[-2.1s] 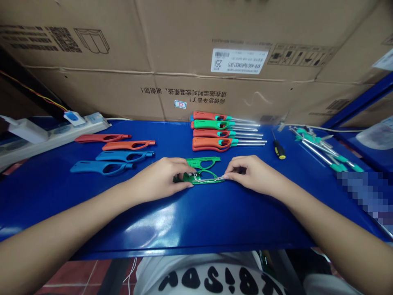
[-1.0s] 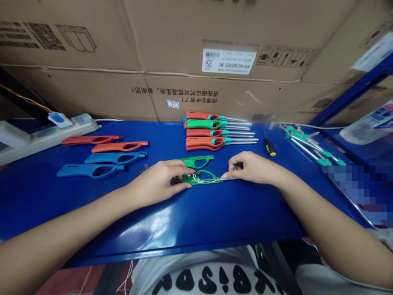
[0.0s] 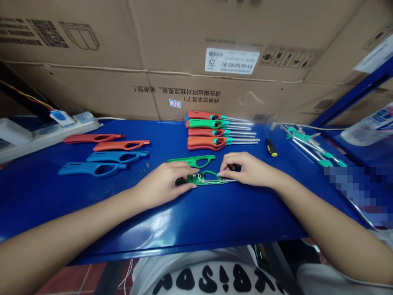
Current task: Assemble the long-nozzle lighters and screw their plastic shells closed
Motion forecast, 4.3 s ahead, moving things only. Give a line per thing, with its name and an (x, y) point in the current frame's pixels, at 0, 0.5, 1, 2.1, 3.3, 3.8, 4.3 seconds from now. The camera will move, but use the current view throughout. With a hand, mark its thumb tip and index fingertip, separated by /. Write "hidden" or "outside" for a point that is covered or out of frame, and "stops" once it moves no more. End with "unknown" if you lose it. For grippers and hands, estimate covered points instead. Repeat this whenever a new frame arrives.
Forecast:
left hand: (196, 185)/(203, 172) (197, 185)/(200, 177) (198, 187)/(202, 181) (196, 186)/(199, 179) (194, 187)/(205, 182) stops
right hand: (218, 175)/(224, 177) (209, 178)/(207, 174) (207, 179)/(208, 179) (213, 183)/(203, 177) (217, 181)/(213, 182) (219, 183)/(214, 187) (222, 183)/(212, 184)

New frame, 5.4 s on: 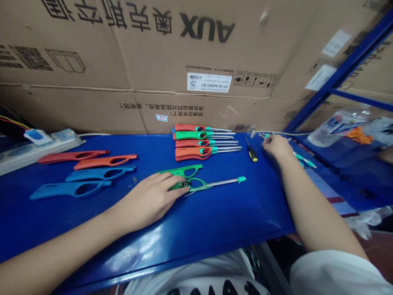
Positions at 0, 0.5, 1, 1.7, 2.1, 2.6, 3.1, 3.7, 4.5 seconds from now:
small teal plastic trigger: hidden hidden hidden (214, 169) (215, 169) (215, 169) (207, 173) (195, 183) (192, 187)

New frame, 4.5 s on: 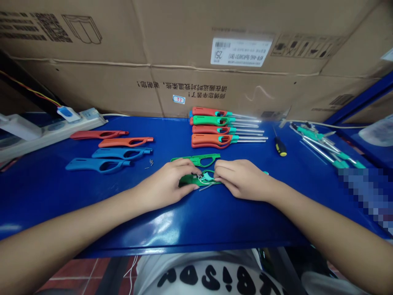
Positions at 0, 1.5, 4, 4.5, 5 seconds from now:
open green lighter shell half: (195, 180) (195, 181) (201, 176) (201, 176) (205, 176)
left hand: (197, 184)/(204, 177) (199, 186)/(204, 176) (188, 183)/(212, 178) (188, 183)/(211, 178) (195, 181)/(215, 172)

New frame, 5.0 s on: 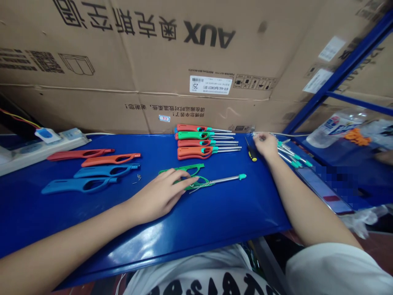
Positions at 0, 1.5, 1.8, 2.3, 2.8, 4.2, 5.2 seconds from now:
small metal lever: (257, 136) (195, 180) stops
left hand: (183, 190)/(200, 180) (186, 184)/(190, 183) (187, 186)/(191, 183) (187, 187)/(191, 183) (187, 187)/(192, 182) (189, 189)/(194, 183) (191, 190)/(196, 184)
right hand: (250, 132)/(252, 133) (196, 183)/(198, 183) (196, 183)/(198, 186) stops

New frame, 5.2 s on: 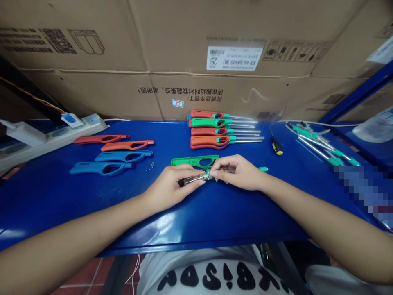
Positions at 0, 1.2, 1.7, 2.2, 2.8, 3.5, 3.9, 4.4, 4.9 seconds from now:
left hand: (204, 182)/(209, 177) (204, 181)/(209, 175) (205, 180)/(210, 175) (204, 180)/(209, 173) (204, 180)/(210, 173) (203, 181)/(209, 174) (204, 180)/(209, 175) (203, 181)/(208, 175) (202, 179)/(206, 169)
right hand: (209, 176)/(211, 179) (207, 174)/(212, 178) (207, 174)/(210, 178) (209, 171)/(212, 179) (208, 175)/(211, 179) (207, 174)/(211, 178) (208, 173)/(212, 178) (205, 173)/(210, 178) (211, 161)/(211, 168)

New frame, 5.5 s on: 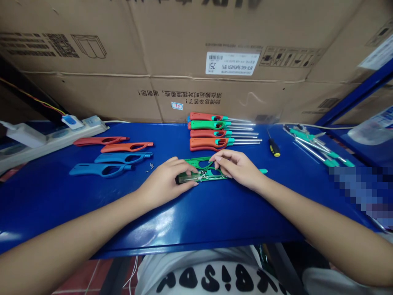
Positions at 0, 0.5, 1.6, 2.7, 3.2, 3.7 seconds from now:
right hand: (213, 158)/(211, 163) (213, 161)/(209, 165) (212, 180)/(200, 178) (212, 178)/(202, 173) (213, 182)/(198, 177) (214, 177)/(202, 173)

